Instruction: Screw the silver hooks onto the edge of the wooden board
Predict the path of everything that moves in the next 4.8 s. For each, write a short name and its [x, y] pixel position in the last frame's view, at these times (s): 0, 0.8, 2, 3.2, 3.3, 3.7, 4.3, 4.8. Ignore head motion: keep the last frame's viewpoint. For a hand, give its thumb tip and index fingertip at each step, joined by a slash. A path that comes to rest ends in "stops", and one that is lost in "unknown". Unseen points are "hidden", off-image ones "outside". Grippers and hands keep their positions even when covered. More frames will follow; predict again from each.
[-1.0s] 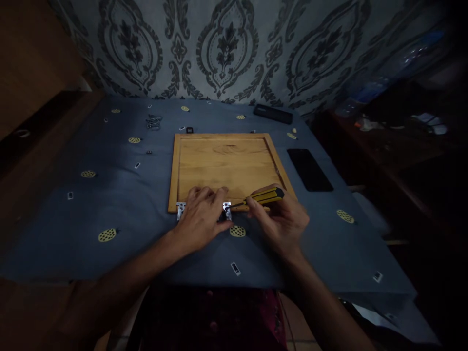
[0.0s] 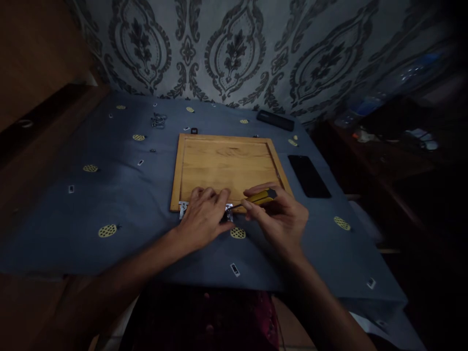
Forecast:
yellow and black screwdriver: [254, 200] [260, 198] [258, 202] [270, 198] [265, 200] [262, 200] [261, 202] [258, 198]
right hand: [242, 199]/[251, 199] [247, 197]/[252, 199] [248, 205]/[248, 199] [254, 195]/[262, 205] [251, 198]/[258, 206] [249, 200]/[256, 207] [254, 201]/[251, 190] [249, 192]/[255, 194]

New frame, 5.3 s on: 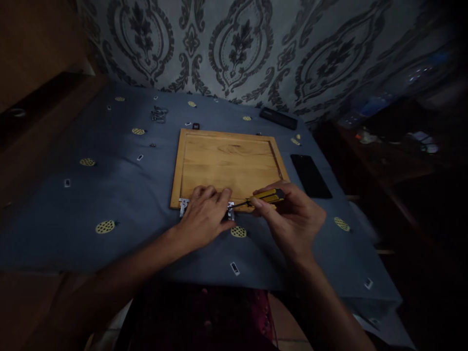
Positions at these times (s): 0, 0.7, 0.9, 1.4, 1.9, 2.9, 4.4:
yellow and black screwdriver: [260, 199] [268, 200] [266, 199] [262, 199] [258, 199] [265, 199] [276, 198]
right hand: [247, 196]/[258, 199] [262, 193]/[268, 201] [258, 194]/[266, 199] [255, 201]/[254, 189] [246, 195]/[261, 204] [255, 194]/[265, 205] [271, 189]/[280, 195]

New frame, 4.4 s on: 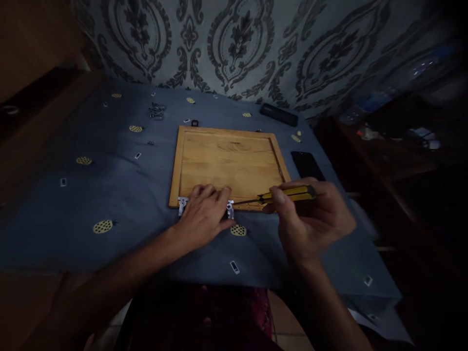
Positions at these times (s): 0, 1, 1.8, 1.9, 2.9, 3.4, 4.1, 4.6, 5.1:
yellow and black screwdriver: [276, 197] [262, 197] [259, 197] [260, 195] [264, 197] [264, 197] [275, 198] [268, 196] [261, 192]
right hand: [271, 187]/[280, 193] [252, 194]/[259, 193] [252, 196]/[253, 192] [249, 192]/[258, 197] [257, 191]/[262, 197] [256, 191]/[262, 199] [261, 190]/[270, 197] [250, 194]/[260, 193] [247, 188]/[258, 198]

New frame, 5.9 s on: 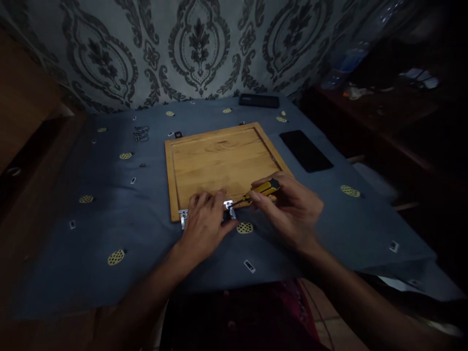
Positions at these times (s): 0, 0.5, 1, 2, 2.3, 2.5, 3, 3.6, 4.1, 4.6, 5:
yellow and black screwdriver: [258, 192] [254, 194] [251, 193] [257, 194] [254, 196] [251, 196] [251, 194] [266, 194] [256, 196] [250, 199] [248, 198]
right hand: [248, 191]/[251, 192] [240, 192]/[246, 194] [235, 196]/[247, 196] [244, 195]/[251, 195] [241, 196]/[247, 196] [242, 198]/[242, 190] [236, 195]/[247, 195] [257, 188]/[265, 189] [246, 193]/[254, 195] [241, 202]/[238, 191] [237, 198]/[241, 194]

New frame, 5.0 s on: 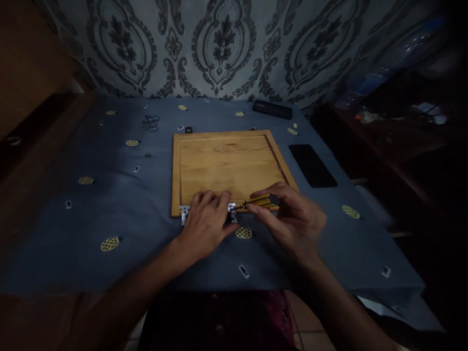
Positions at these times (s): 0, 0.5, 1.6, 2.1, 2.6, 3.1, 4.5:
yellow and black screwdriver: [257, 203] [257, 200] [270, 195] [262, 199] [259, 200] [258, 199] [261, 196]
right hand: [245, 201]/[250, 198] [244, 200]/[249, 199] [266, 187]/[267, 186] [254, 195]/[255, 193] [250, 198]/[251, 195] [252, 198]/[251, 195] [255, 193]/[255, 190]

